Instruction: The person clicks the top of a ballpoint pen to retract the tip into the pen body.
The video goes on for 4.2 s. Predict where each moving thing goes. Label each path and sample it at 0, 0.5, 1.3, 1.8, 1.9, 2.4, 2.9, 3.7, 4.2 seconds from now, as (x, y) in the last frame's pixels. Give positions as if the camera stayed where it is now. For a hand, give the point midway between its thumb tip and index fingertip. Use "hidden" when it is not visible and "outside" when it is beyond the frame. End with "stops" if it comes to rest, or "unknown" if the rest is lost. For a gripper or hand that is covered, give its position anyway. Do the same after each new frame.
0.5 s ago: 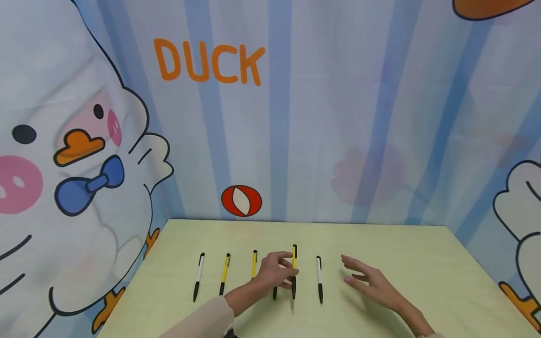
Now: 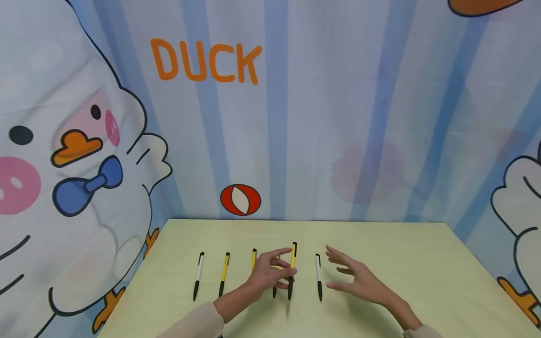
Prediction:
right hand: (322, 256) (304, 256) (293, 257) (295, 253) (298, 251) (322, 255) (340, 257) (354, 258) (361, 258)

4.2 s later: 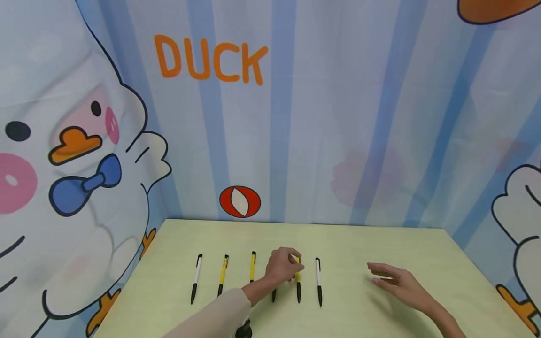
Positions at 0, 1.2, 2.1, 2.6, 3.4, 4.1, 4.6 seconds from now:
white ballpoint pen with black grip: (319, 282) (324, 280) (290, 273) (292, 273) (302, 277) (302, 281) (298, 279)
left hand: (300, 256) (321, 266) (291, 254) (292, 254) (301, 256) (301, 259) (297, 260)
right hand: (362, 263) (363, 265) (343, 253) (313, 249) (300, 257) (300, 263) (314, 252)

